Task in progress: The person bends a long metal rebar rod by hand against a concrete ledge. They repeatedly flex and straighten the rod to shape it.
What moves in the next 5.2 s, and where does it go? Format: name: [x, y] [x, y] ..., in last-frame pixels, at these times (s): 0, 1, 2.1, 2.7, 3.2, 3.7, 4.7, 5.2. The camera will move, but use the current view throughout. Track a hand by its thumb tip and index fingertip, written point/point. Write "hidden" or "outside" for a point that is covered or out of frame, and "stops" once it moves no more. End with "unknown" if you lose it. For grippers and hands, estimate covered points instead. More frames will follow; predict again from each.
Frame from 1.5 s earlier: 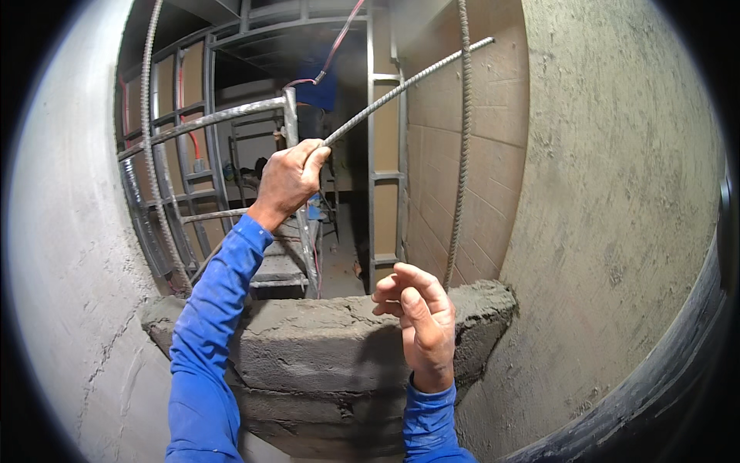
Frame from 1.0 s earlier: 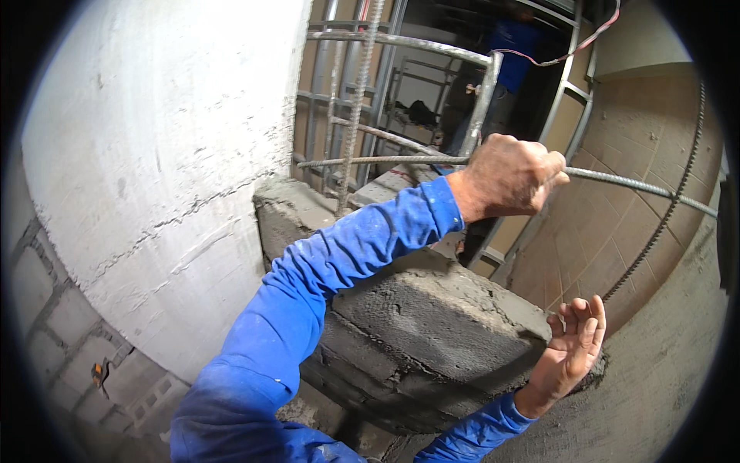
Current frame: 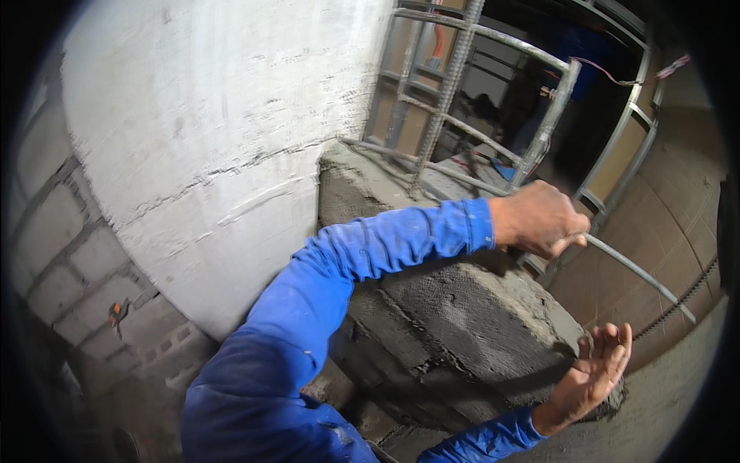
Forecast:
long ribbed steel rebar rod: [536, 212] [530, 271] [545, 268] [556, 298] [553, 302] [554, 304] [552, 315] [546, 306]
left hand: [573, 242]/[564, 231] [512, 263]/[516, 253] [556, 275]/[549, 268] [546, 296]/[550, 289] [538, 298]/[542, 289] [536, 298]/[540, 292] [529, 302]/[532, 293] [521, 289]/[523, 279]
right hand: [619, 353]/[623, 326] [602, 341]/[613, 323] [619, 380]/[623, 375] [600, 367]/[612, 363] [592, 369]/[606, 365] [615, 365]/[623, 359] [590, 349]/[592, 357] [590, 346]/[593, 357]

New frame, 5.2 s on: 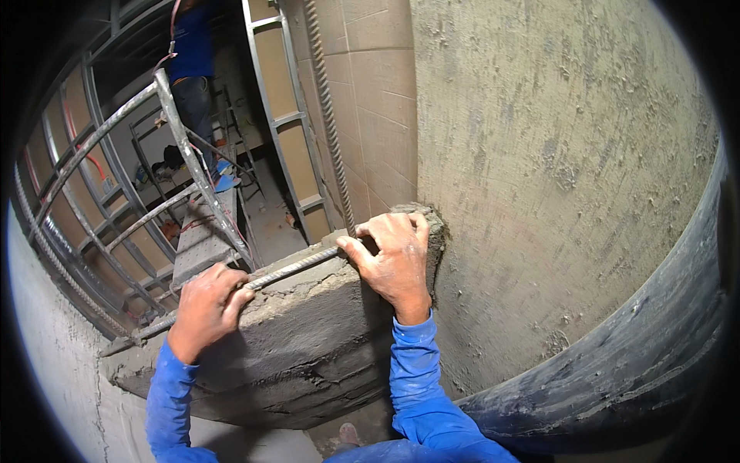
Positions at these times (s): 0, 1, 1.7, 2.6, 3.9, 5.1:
long ribbed steel rebar rod: [268, 279] [265, 280] [224, 301] [248, 291] [230, 292] [239, 289]
left hand: [245, 295]/[237, 287] [193, 317]/[188, 312] [179, 326]/[172, 321] [180, 327]/[173, 325] [189, 316]/[183, 307] [201, 309]/[192, 304]
right hand: [342, 241]/[361, 237] [342, 240]/[368, 240] [370, 238]/[382, 230] [362, 241]/[360, 223] [258, 283]/[264, 275] [249, 288]/[259, 277]

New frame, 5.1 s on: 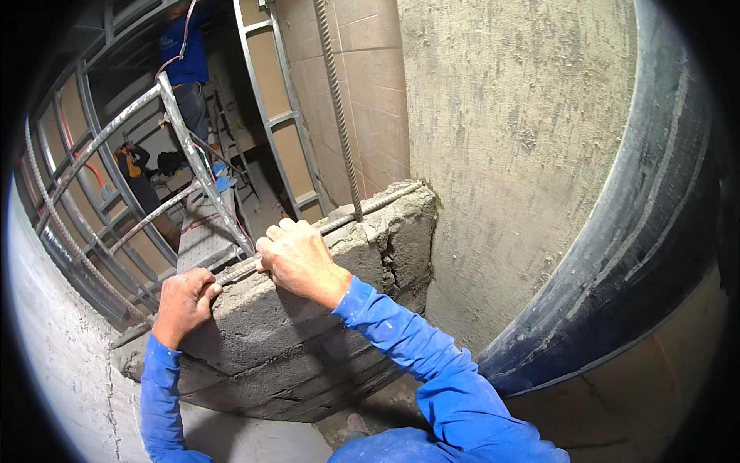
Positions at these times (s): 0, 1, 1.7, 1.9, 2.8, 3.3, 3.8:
left hand: [215, 288]/[207, 284] [214, 283]/[209, 282] [211, 295]/[204, 290] [195, 305]/[187, 303] [201, 306]/[190, 302] [197, 297]/[189, 295] [201, 296]/[193, 295]
right hand: [262, 265]/[272, 253] [260, 264]/[268, 249] [267, 266]/[281, 253] [263, 267]/[280, 254] [263, 265]/[282, 255] [257, 268]/[273, 257] [244, 275]/[255, 264]

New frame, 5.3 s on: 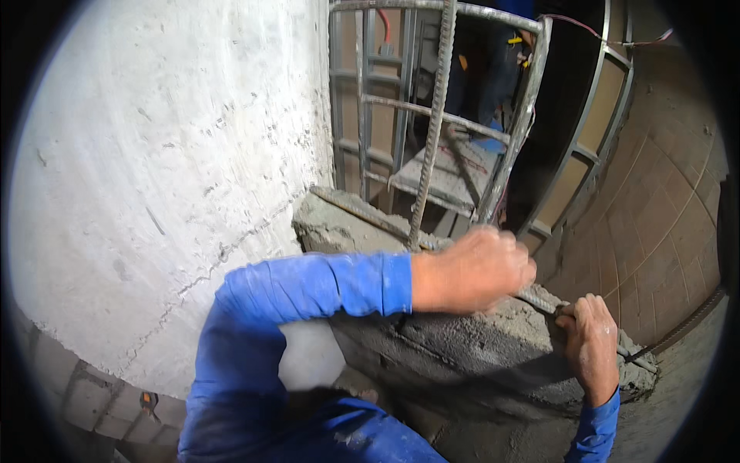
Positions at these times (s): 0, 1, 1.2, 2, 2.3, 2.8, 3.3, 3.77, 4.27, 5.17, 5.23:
long ribbed steel rebar rod: [499, 285] [484, 270] [483, 266] [498, 251] [553, 284] [554, 286] [552, 284] [556, 293] stops
left hand: [514, 295]/[509, 279] [471, 282]/[466, 266] [490, 283]/[477, 266] [501, 261]/[494, 256] [485, 260]/[486, 249] [472, 257]/[472, 246] [482, 261]/[487, 249] [518, 272]/[512, 269] [506, 280]/[511, 273] [468, 260]/[464, 251] [471, 260]/[467, 250]
right hand: [564, 319]/[572, 316] [568, 320]/[574, 315] [559, 309]/[569, 308] [562, 285]/[573, 287] [542, 287]/[557, 285] [535, 286]/[544, 283] [548, 285]/[563, 284] [548, 294]/[562, 301] [552, 300]/[567, 303] [559, 308]/[567, 309] [560, 306]/[569, 306]

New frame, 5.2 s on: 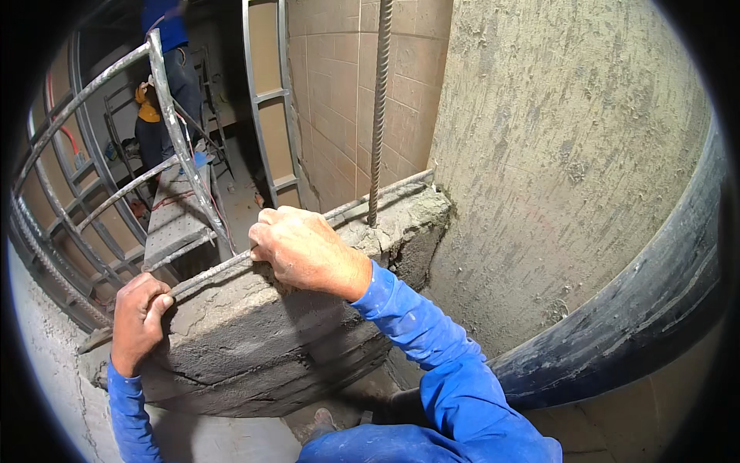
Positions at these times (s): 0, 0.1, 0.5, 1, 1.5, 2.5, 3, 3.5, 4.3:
long ribbed steel rebar rod: [249, 255] [248, 255] [254, 259] [255, 270] [262, 266] [256, 271] [257, 274] [251, 286] [236, 267]
left hand: [167, 302]/[162, 298] [167, 301]/[161, 295] [172, 301]/[167, 298] [173, 307]/[167, 298] [175, 306]/[173, 295] [188, 305]/[184, 296] [170, 313]/[162, 305] [176, 313]/[172, 304] [189, 296]/[179, 290]
right hand: [263, 257]/[269, 249] [260, 255]/[268, 246] [261, 257]/[272, 251] [268, 263]/[276, 258] [272, 261]/[279, 254] [280, 254]/[300, 245] [274, 261]/[288, 246] [282, 262]/[299, 247] [285, 251]/[305, 237]

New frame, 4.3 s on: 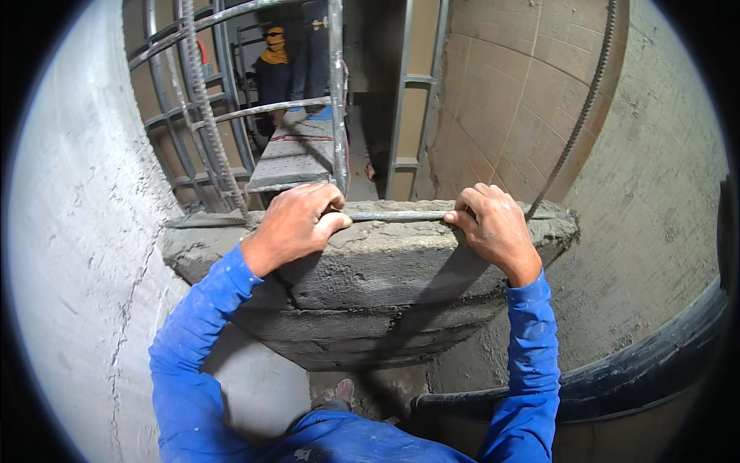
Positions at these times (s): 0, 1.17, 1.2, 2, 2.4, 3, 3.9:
long ribbed steel rebar rod: [372, 216] [369, 200] [370, 200] [378, 206] [374, 199] [376, 208] [362, 188]
left hand: [340, 219]/[330, 211] [320, 216]/[313, 213] [322, 216]/[315, 213] [337, 214]/[331, 208] [322, 213]/[321, 208] [354, 249]/[346, 203] [446, 457]/[453, 441]
right hand: [447, 216]/[466, 212] [363, 216]/[374, 210] [362, 215]/[373, 209] [369, 218]/[383, 213] [358, 218]/[367, 210] [395, 242]/[409, 232] outside/[433, 455]

